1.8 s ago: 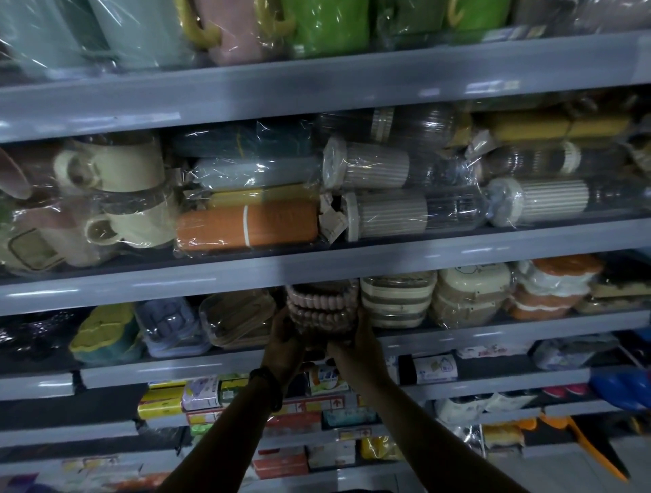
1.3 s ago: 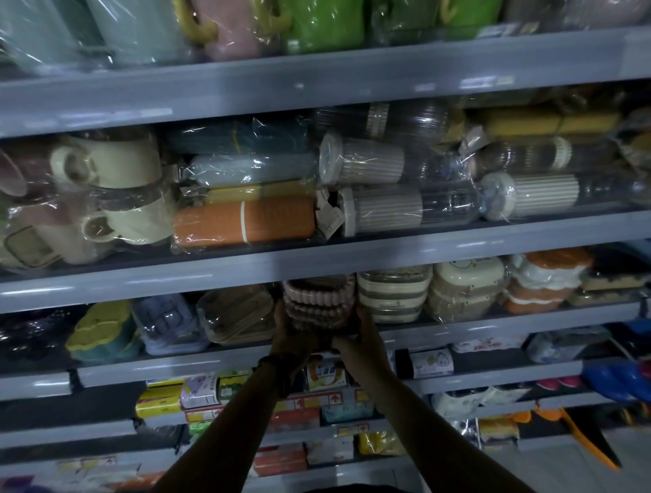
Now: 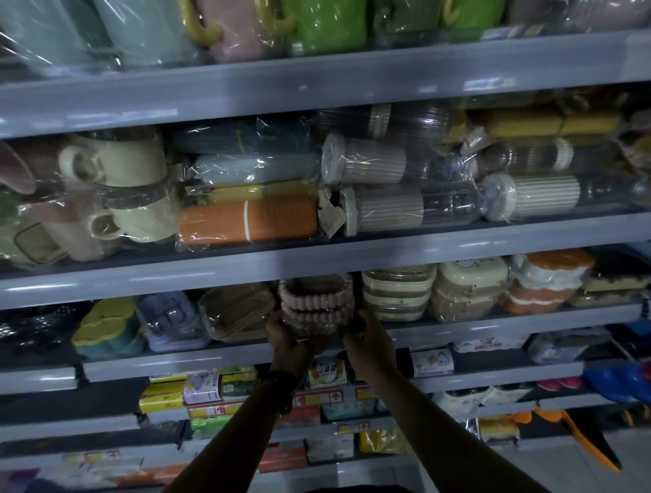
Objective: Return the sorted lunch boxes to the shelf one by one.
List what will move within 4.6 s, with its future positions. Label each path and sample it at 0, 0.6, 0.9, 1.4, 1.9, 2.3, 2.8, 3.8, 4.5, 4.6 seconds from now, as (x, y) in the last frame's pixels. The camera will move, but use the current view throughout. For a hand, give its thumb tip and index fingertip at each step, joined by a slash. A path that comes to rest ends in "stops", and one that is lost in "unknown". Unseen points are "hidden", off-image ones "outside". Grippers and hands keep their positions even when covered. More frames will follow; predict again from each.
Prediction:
left hand: (326, 343)/(291, 310) (315, 332)/(277, 283) (310, 324)/(289, 280) (311, 316)/(289, 278) (395, 343)/(377, 320) (405, 327)/(391, 298) (412, 326)/(372, 302) (402, 332)/(389, 315) (332, 330)/(302, 303) (337, 335)/(305, 305)
right hand: (344, 324)/(348, 310) (340, 317)/(356, 285) (338, 315)/(342, 282) (338, 317)/(343, 287) (404, 332)/(417, 321) (414, 328)/(420, 306) (411, 328)/(418, 306) (405, 330)/(422, 312) (340, 316)/(342, 310) (342, 319)/(345, 311)

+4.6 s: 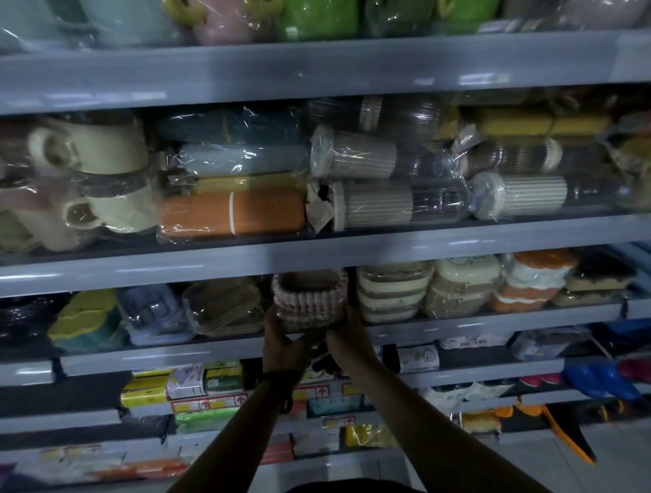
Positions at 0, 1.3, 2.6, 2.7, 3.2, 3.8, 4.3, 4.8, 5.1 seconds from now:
brown translucent box stack: (223, 306) (226, 307) (235, 303) (236, 303) (245, 305) stops
blue translucent box stack: (155, 314) (155, 314) (155, 314) (155, 314) (155, 314) (155, 314) (142, 308) (152, 312) (154, 313)
left hand: (323, 331)/(292, 300) (218, 356)/(183, 334) (239, 332)/(212, 311) (238, 334)/(213, 314) (233, 345)/(218, 312) (152, 363)/(137, 353) (132, 376)/(134, 337) (142, 360)/(122, 322) (151, 355)/(129, 324)
right hand: (330, 315)/(332, 307) (234, 327)/(252, 295) (258, 332)/(255, 320) (256, 335)/(255, 321) (243, 333)/(251, 311) (179, 348)/(196, 329) (111, 323)/(155, 277) (169, 318)/(162, 276) (157, 326)/(179, 283)

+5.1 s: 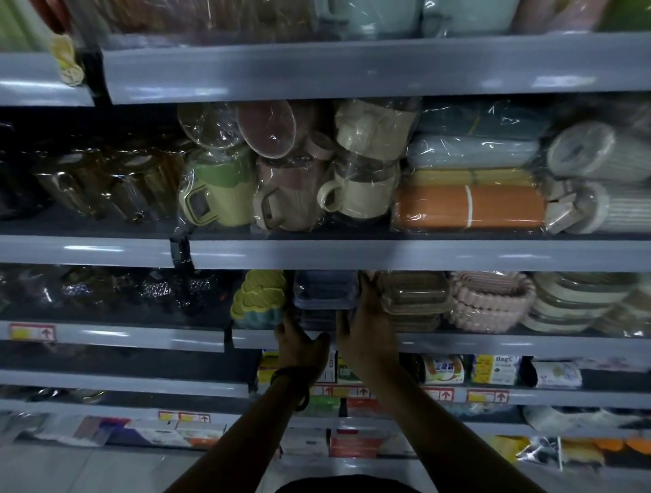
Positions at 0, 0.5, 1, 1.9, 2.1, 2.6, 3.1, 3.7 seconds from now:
blue translucent box stack: (324, 298) (326, 298) (338, 300) stops
yellow and teal box stack: (259, 299) (259, 299) (259, 299) (258, 297) (258, 294) (262, 295) (267, 298) (273, 299)
left hand: (330, 338)/(302, 305) (338, 334)/(310, 312) (348, 338)/(319, 303) (251, 323)/(241, 306) (244, 302)/(232, 298) (241, 293)/(237, 296) (246, 301)/(244, 301) (255, 303)/(237, 295)
right hand: (342, 310)/(366, 271) (344, 332)/(348, 313) (345, 337)/(363, 302) (253, 332)/(262, 304) (248, 337)/(256, 307) (267, 320)/(277, 290) (253, 338)/(275, 308) (277, 337)/(285, 320)

